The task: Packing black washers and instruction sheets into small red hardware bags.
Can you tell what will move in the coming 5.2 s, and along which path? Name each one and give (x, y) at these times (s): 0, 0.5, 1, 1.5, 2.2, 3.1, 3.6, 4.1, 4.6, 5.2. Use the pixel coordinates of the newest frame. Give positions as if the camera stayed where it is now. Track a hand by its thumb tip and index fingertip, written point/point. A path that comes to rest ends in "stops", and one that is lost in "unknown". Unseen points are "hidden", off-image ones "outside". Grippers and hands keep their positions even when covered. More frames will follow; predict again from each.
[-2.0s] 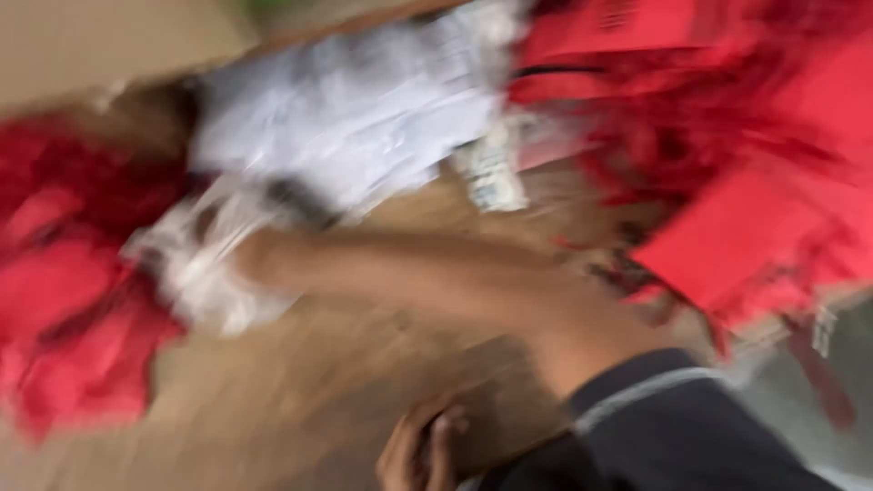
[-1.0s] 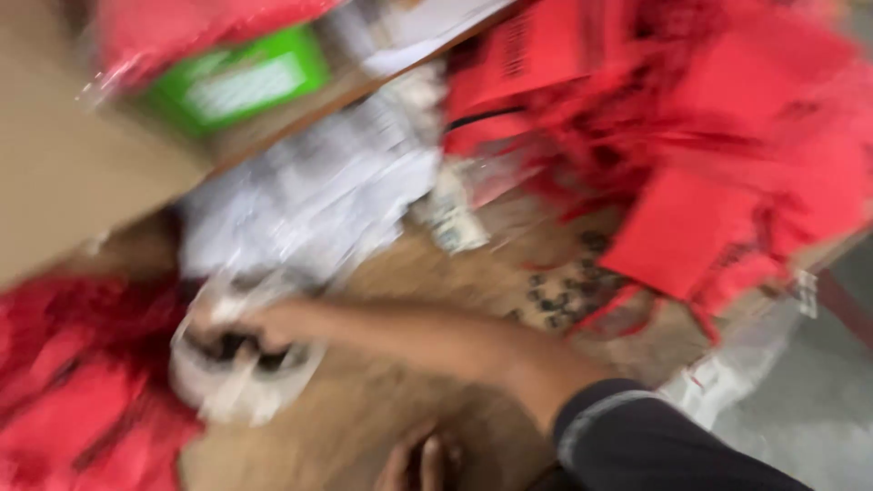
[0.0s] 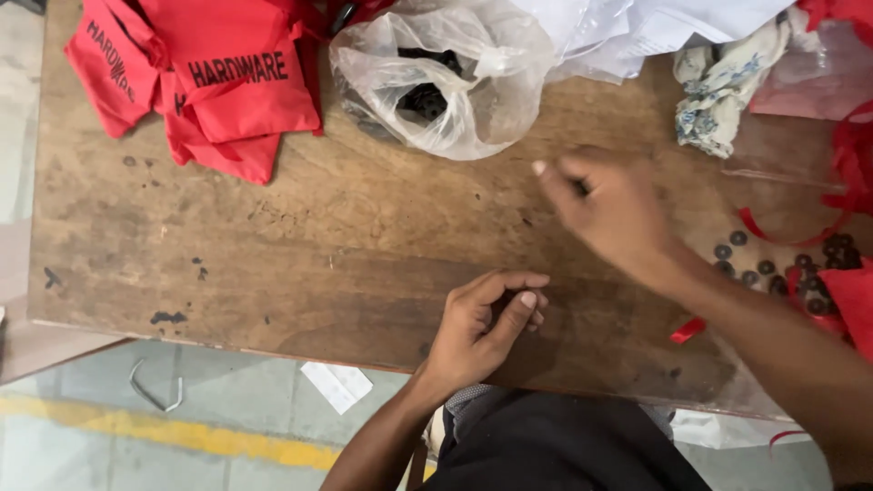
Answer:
black washer: hidden hidden hidden hidden (582, 315) (557, 305) stops
black washer: hidden hidden hidden hidden hidden hidden hidden (602, 233) (603, 230) (573, 265)
left hand: (531, 295)/(544, 280) (537, 294)/(550, 280) (530, 274)/(533, 242) (527, 248)/(528, 217) (524, 279)/(589, 260) (478, 278)/(561, 247) stops
right hand: (543, 174)/(557, 200) (530, 236)/(529, 213) (614, 261)/(601, 234) (663, 317)/(654, 287) (629, 334)/(625, 312) (606, 233)/(611, 225) (594, 225)/(602, 215) (596, 275)/(600, 263) (613, 237)/(617, 226) (586, 264)/(586, 252)

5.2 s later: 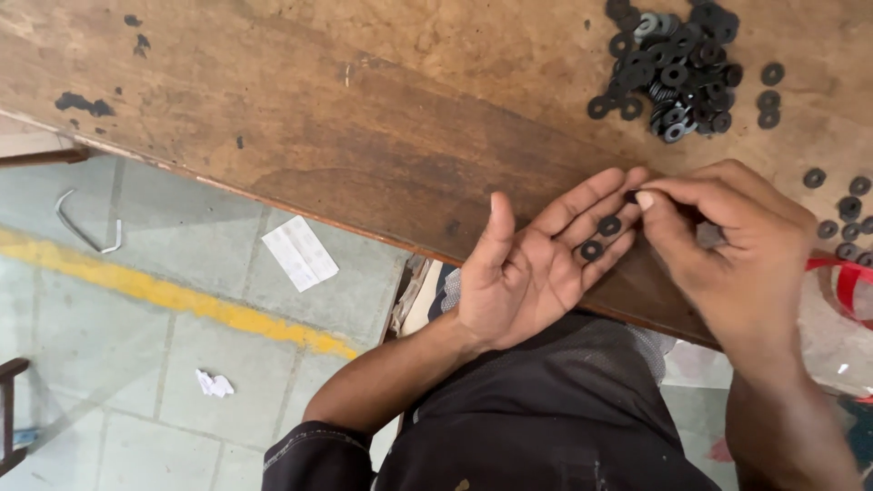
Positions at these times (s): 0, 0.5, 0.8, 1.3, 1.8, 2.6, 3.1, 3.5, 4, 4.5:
right hand: (645, 199)/(652, 182) (729, 158)/(737, 142) (681, 140)/(699, 134) (625, 208)/(615, 175) (692, 164)/(692, 133) (620, 222)/(619, 206) (696, 167)/(701, 152) (657, 153)/(672, 139) (569, 271)/(573, 246) (756, 228)/(724, 202)

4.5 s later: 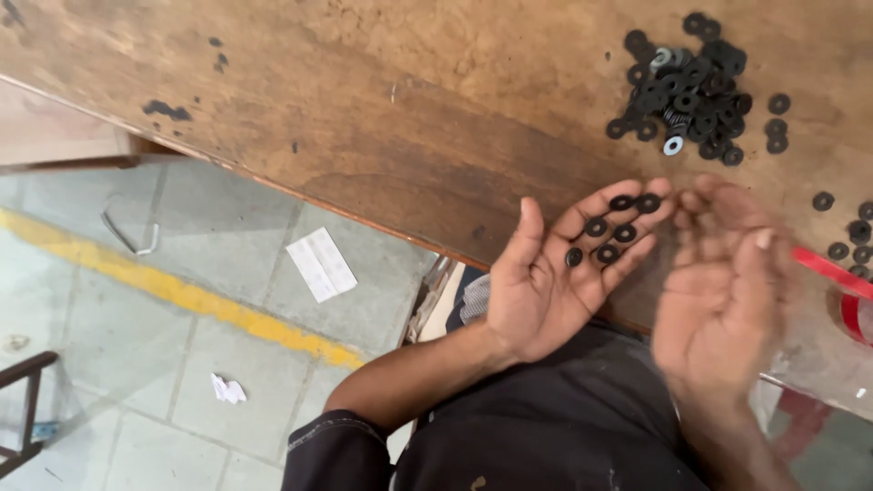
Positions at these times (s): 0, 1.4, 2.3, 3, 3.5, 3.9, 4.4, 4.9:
bunch of six black washers: (611, 230) (643, 245) (647, 249) (661, 314) (690, 329) (702, 326) (644, 344) (628, 326)
red hardware bag: hidden hidden (337, 92) (534, 204) (540, 212) (530, 212) (516, 218) (549, 226)
left hand: (526, 198)/(631, 196) outside (367, 189)/(364, 146) (570, 279)/(561, 268) (557, 294)/(562, 279) (468, 419)/(489, 406) (522, 324)/(530, 299) (578, 312)/(593, 289)
right hand: (760, 235)/(731, 212) (699, 216)/(647, 198) (707, 214)/(646, 200) (725, 276)/(644, 263) (755, 296)/(675, 277) (770, 302)/(692, 275) (697, 308)/(622, 295) (687, 293)/(621, 275)

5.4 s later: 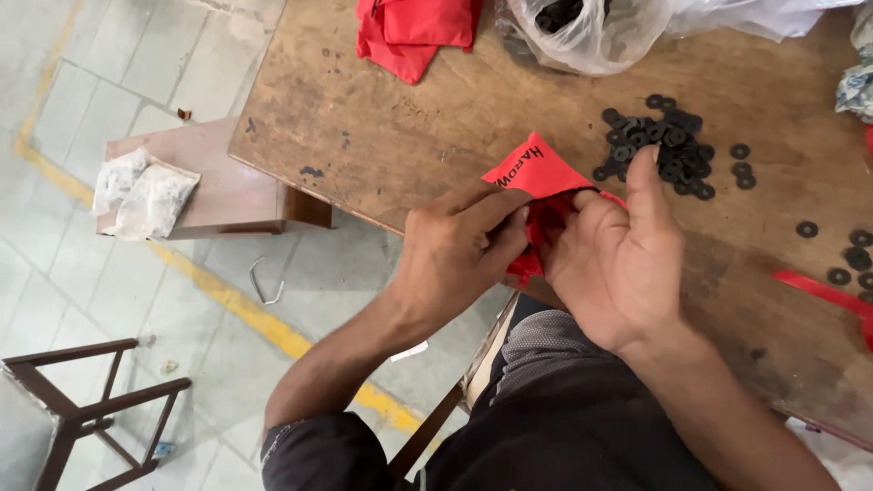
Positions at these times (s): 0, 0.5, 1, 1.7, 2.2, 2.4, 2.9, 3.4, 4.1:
red hardware bag: (546, 198) (555, 202) (526, 209) (479, 189) (514, 188) stops
instruction sheet in clear sleeve: hidden hidden hidden (618, 24) (594, 179) (540, 187) (593, 216) (604, 245) (647, 272)
sleeved instruction sheets: hidden hidden hidden (629, 28) (648, 182) (747, 131) hidden hidden hidden
left hand: (520, 220)/(523, 196) (524, 219)/(527, 198) (542, 229)/(543, 213) (589, 237)/(487, 154) (585, 214)/(584, 196) (514, 208)/(539, 185) (527, 229)/(570, 213) (576, 273)/(587, 278) (614, 259)/(621, 232)
right hand: (661, 149)/(522, 161) (603, 207)/(555, 209) (795, 21)/outside (655, 66)/(672, 85) (598, 220)/(633, 177) (691, 226)/(765, 188) (646, 214)/(642, 230) (630, 323)/(612, 248) (684, 273)/(671, 223)

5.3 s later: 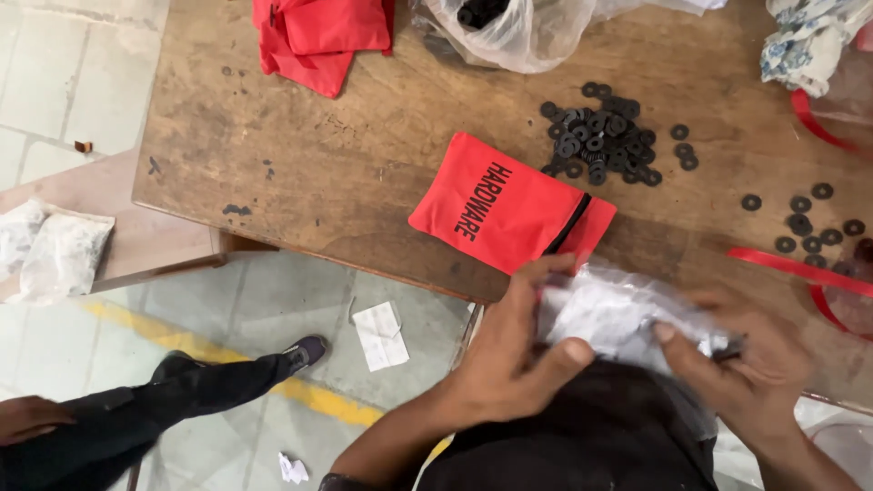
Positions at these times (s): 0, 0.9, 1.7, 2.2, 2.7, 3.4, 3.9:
instruction sheet in clear sleeve: (630, 321) (615, 260) (593, 245) (582, 260) (585, 262) (574, 257) (568, 254)
left hand: (589, 333)/(567, 264) (555, 238)/(543, 232) (554, 237)/(553, 235) (567, 243)/(560, 237) (545, 245)/(537, 239) (551, 257)/(545, 248) (546, 261)/(561, 203)
right hand: (673, 326)/(701, 311) (644, 270)/(658, 234) (602, 261)/(612, 233) (571, 240)/(575, 205) (587, 287)/(622, 246) (561, 269)/(558, 247) (619, 259)/(587, 231)

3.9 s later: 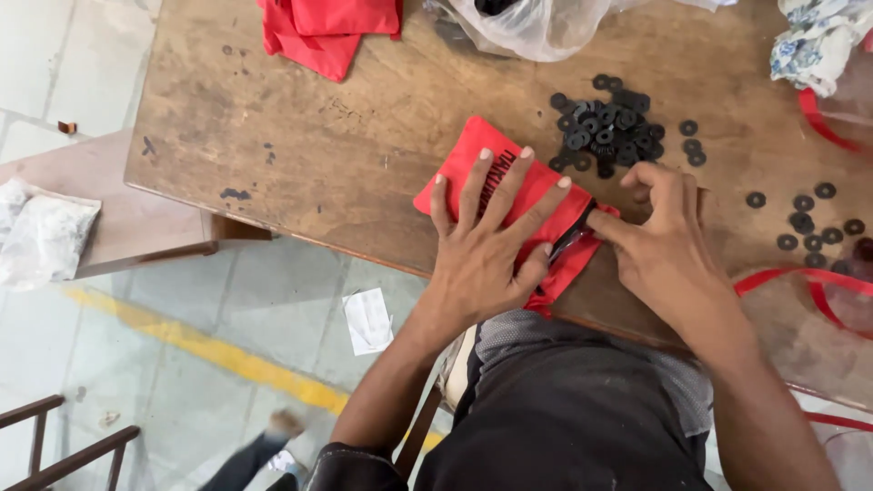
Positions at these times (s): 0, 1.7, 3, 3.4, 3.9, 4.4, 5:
red hardware bag: (507, 205) (488, 193) outside hidden hidden hidden hidden
black washer: hidden hidden hidden hidden (544, 208) (521, 205) (520, 204)
black washer: hidden hidden hidden hidden hidden (564, 172) (545, 204)
left hand: (548, 244)/(564, 183) (490, 277)/(491, 285) (547, 267)/(552, 263) (494, 220)/(522, 179) (499, 200)/(552, 178) (465, 201)/(526, 173) (463, 201)/(526, 174)
right hand: (624, 243)/(591, 213) (575, 245)/(564, 180) unknown

